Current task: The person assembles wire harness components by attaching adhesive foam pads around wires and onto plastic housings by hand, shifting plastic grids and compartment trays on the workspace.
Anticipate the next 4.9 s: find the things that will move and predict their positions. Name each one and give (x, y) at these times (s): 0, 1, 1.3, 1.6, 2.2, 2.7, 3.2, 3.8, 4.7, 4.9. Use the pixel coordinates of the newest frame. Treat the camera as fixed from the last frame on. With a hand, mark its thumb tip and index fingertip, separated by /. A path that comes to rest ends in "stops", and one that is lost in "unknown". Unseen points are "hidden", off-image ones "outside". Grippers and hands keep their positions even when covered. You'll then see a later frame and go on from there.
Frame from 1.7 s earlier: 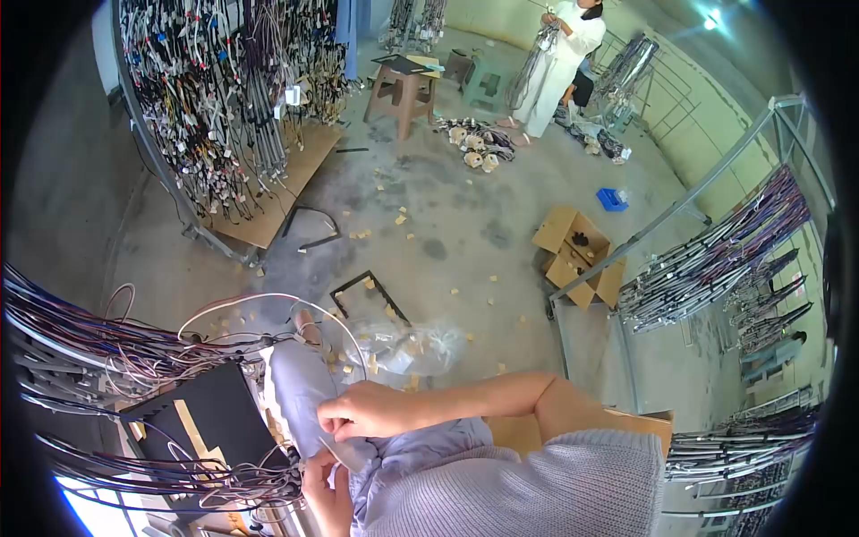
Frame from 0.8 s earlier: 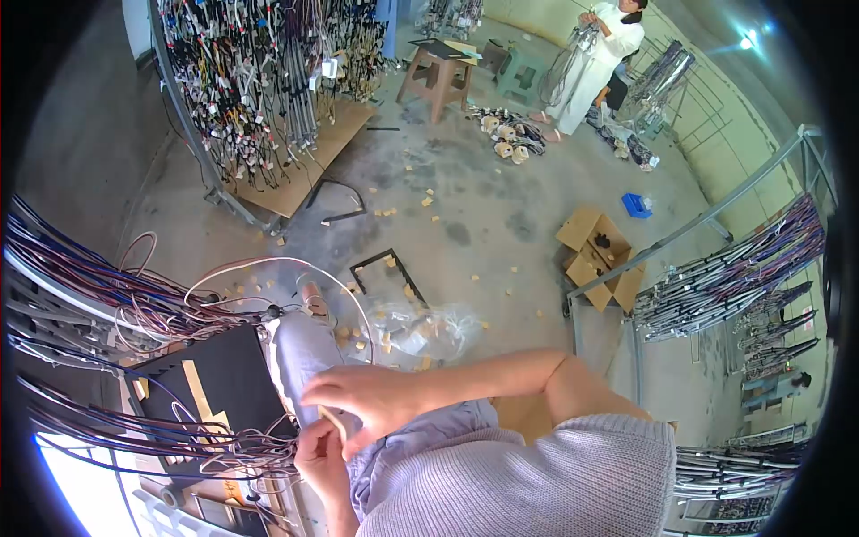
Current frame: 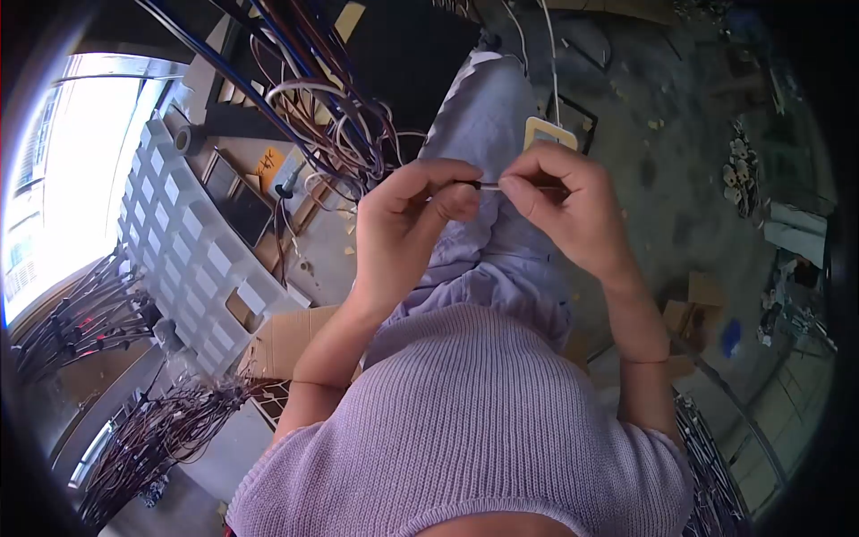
white plastic housing with yellow rim: (549, 137) (536, 156) (538, 154) (520, 161) (495, 172) (487, 171) (472, 158) (490, 164) (523, 167) (520, 168)
wire harness with black connector: (491, 185) (487, 219) (487, 215) (491, 196) (470, 208) (477, 209) (474, 205) (487, 216) (509, 209) (508, 212)
left hand: (467, 193)/(472, 175) (374, 160)/(534, 175) (415, 164)/(533, 183) (432, 192)/(504, 187) (461, 225)/(462, 204) (455, 218)/(457, 209) (452, 216)/(452, 208) (462, 224)/(461, 219) (503, 214)/(496, 218) (509, 218)/(500, 220)
right hand: (511, 187)/(512, 186) (503, 215)/(522, 210) (501, 210)/(515, 204) (544, 184)/(543, 176) (482, 210)/(487, 203) (342, 60)/(337, 55) (351, 74)/(335, 71) (333, 23)/(330, 13) (532, 214)/(506, 129) (525, 209)/(507, 130)

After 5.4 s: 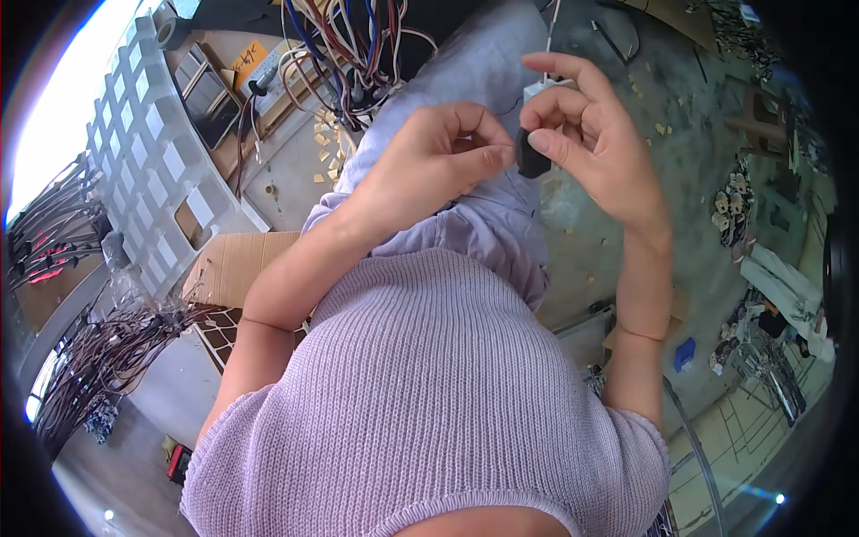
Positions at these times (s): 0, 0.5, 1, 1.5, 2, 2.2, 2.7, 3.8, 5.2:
white plastic housing with yellow rim: (542, 98) (542, 109) (541, 120) (540, 133) (425, 175) (425, 203) (449, 295) (463, 178) (581, 86)
wire harness with black connector: (517, 150) (477, 137) (468, 125) (427, 269) (497, 108) (500, 149) (478, 277) (455, 184) (576, 124)
small black foam pad: (532, 156) (513, 126) (505, 123) (473, 229) (476, 251) (476, 259) (478, 277) (478, 117) hidden
left hand: (510, 156)/(506, 158) (499, 140)/(486, 129) (486, 142)/(487, 115) (496, 154)/(501, 94) (434, 198)/(461, 160) (450, 218)/(462, 194) (468, 309)/(486, 277) (471, 157)/(483, 126) (590, 61)/(604, 61)
right hand: (535, 139)/(529, 72) (514, 127)/(524, 108) (512, 147)/(516, 107) (490, 218)/(473, 195) (555, 81)/(575, 75) (572, 134)/(572, 117) (496, 267)/(500, 257) (545, 191)/(565, 164) (574, 178)/(579, 148)

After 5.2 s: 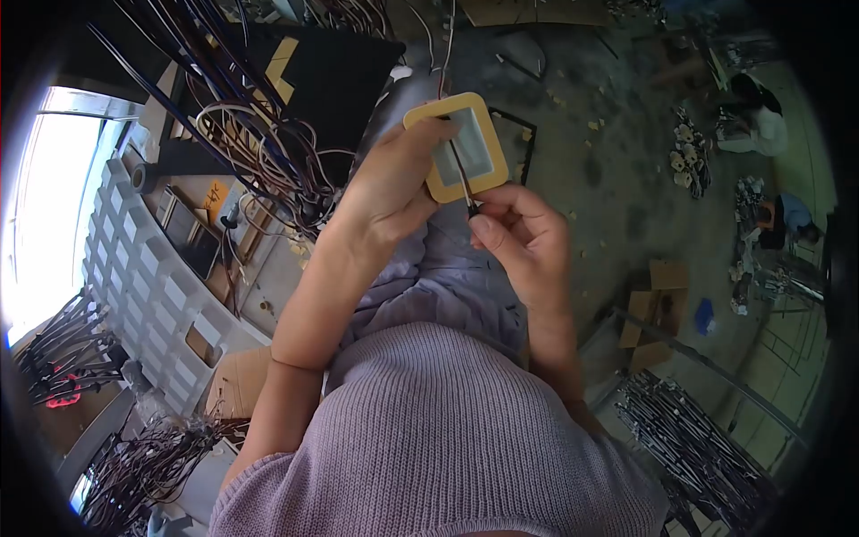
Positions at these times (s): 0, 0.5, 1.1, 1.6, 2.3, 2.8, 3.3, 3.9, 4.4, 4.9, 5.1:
white plastic housing with yellow rim: (456, 146) (465, 285) (606, 238) (515, 200) (332, 325) hidden hidden (320, 280) stops
wire harness with black connector: (463, 179) (538, 230) (477, 305) (513, 149) (298, 333) hidden hidden hidden hidden hidden hidden
wire harness with black connector: hidden hidden hidden outside (592, 90) (527, 196) (494, 221) (453, 125) (470, 128) (475, 131) (488, 55)
left hand: (453, 123)/(470, 114) (451, 296)/(496, 262) (532, 241)/(546, 157) (352, 78)/(379, 72) (174, 371)/(138, 359) (415, 238)/(425, 255) (390, 261)/(395, 273) (307, 268)/(326, 272) (351, 262)/(367, 263) (383, 249)/(392, 248) (399, 245)/(408, 239)
right hand: (477, 222)/(474, 196) (586, 201)/(503, 138) (538, 420)/(540, 386) outside/(486, 7) (579, 120)/(568, 135) (655, 132)/(637, 155) (407, 281)/(405, 248) (301, 128)/(308, 126) (345, 101)/(354, 97) (368, 101)/(370, 104) (447, 91)/(433, 98)

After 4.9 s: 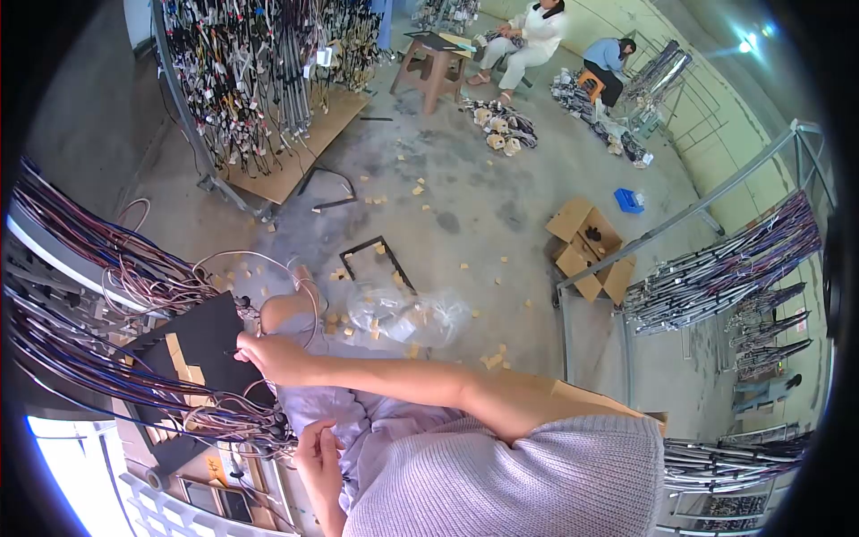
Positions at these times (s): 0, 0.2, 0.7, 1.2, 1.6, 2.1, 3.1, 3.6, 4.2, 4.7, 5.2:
white plastic housing with yellow rim: outside outside outside outside outside outside outside (229, 521) (267, 468) (286, 437) (328, 405)
wire harness with black connector: (315, 315) (276, 270) (275, 278) (258, 280) (225, 254) hidden hidden (221, 495) (248, 473) (328, 334) (351, 301)
left hand: (326, 431)/(331, 425) (333, 421)/(335, 413) (527, 252)/(598, 209) (370, 403)/(361, 369) (222, 523)/(205, 512) (206, 523)/outside outside (238, 526)/(219, 526) (273, 480)/(248, 480) (310, 440)/(292, 431) (336, 411)/(321, 392)
right hand: (246, 353)/(249, 353) (275, 316)/(273, 324) (296, 335)/(295, 337) (283, 329)/(284, 335) (198, 326)/(191, 318) (290, 491)/(279, 490) (234, 524)/(238, 519) (232, 495)/(212, 494) (255, 468)/(244, 467) (299, 419)/(297, 414) (335, 374)/(321, 369)

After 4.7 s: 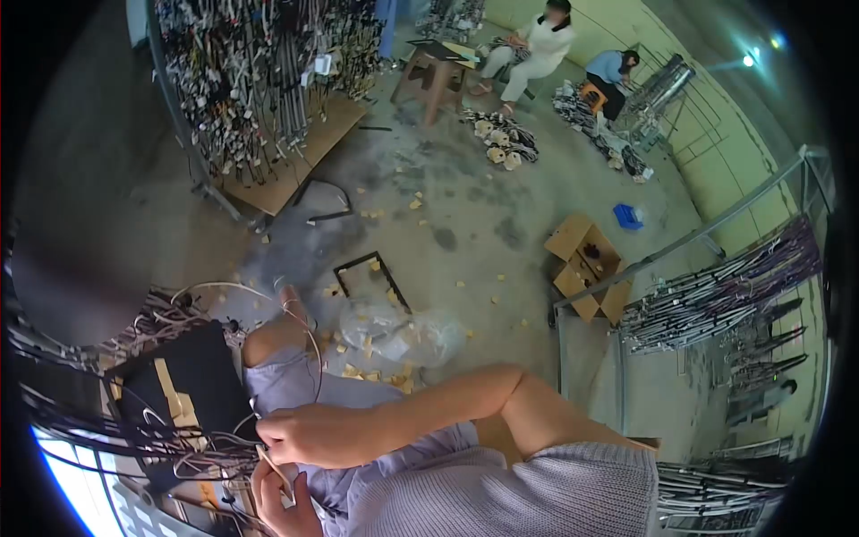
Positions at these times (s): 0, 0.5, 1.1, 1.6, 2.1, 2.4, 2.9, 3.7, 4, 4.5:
white plastic housing with yellow rim: (278, 473) (323, 441) (355, 382) (376, 355) hidden hidden hidden hidden hidden hidden
wire harness with black connector: (319, 376) (343, 341) (321, 422) (319, 424) (300, 389) (287, 377) (294, 420) (282, 405) (284, 393) (304, 392)
left hand: (303, 478)/(285, 470) (329, 452)/(313, 433) (297, 457)/(302, 448) (314, 430)/(312, 424) (283, 399)/(287, 387) (275, 396)/(273, 375) (216, 417)/(285, 366) (262, 421)/(285, 367) (258, 421)/(290, 375) (307, 407)/(299, 396)
right hand: (291, 461)/(289, 456) (327, 418)/(312, 412) (368, 412)/(310, 364) (334, 427)/(337, 416) (312, 388)/(316, 379) (294, 368)/(301, 363) (297, 405)/(297, 398) (293, 394)/(287, 389) (301, 363)/(296, 357) (314, 392)/(311, 385)

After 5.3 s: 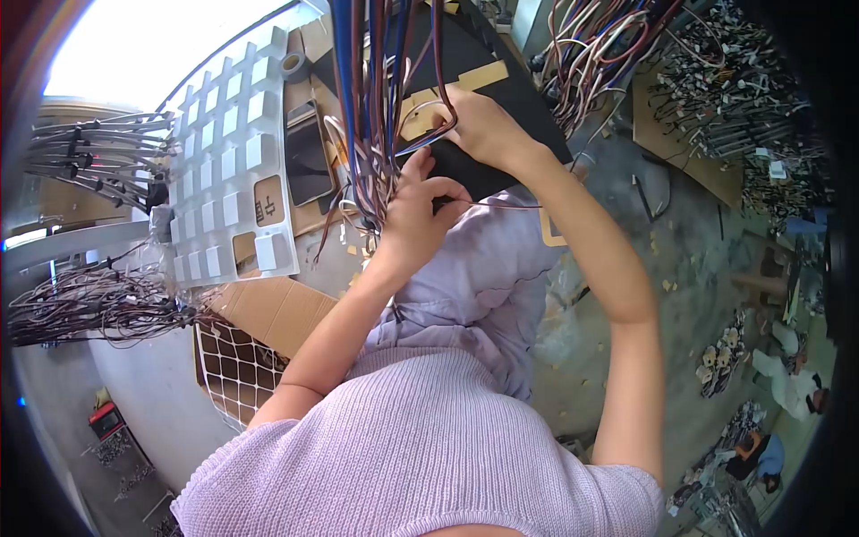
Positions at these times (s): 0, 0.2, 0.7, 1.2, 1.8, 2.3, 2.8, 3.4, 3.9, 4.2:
white plastic housing with yellow rim: (553, 227) (550, 225) (550, 232) (544, 237) (532, 222) (599, 254) (607, 260) (616, 270) (614, 280) (603, 278)
wire harness with black connector: (499, 205) (499, 206) (499, 211) (498, 214) (490, 223) (539, 258) (560, 290) (575, 289) (581, 298) (575, 307)
small black foam pad: hidden hidden hidden (475, 118) (470, 80) (582, 287) (548, 305) (559, 306) (593, 322) (584, 313)
left hand: (462, 208)/(463, 194) (461, 207)/(464, 193) (460, 211)/(466, 199) (459, 211)/(464, 199) (458, 221)/(463, 212) (518, 262)/(522, 264) (544, 298)/(547, 293) (555, 291)/(558, 285) (566, 299)/(561, 298) (572, 311)/(564, 312)
right hand: (443, 127)/(444, 119) (448, 133)/(446, 122) (453, 149)/(448, 142) (482, 100)/(480, 100) (479, 76)/(471, 78) (589, 274)/(577, 258) (556, 291)/(567, 289) (570, 297)/(581, 299) (606, 322)/(622, 314) (597, 309)/(612, 305)

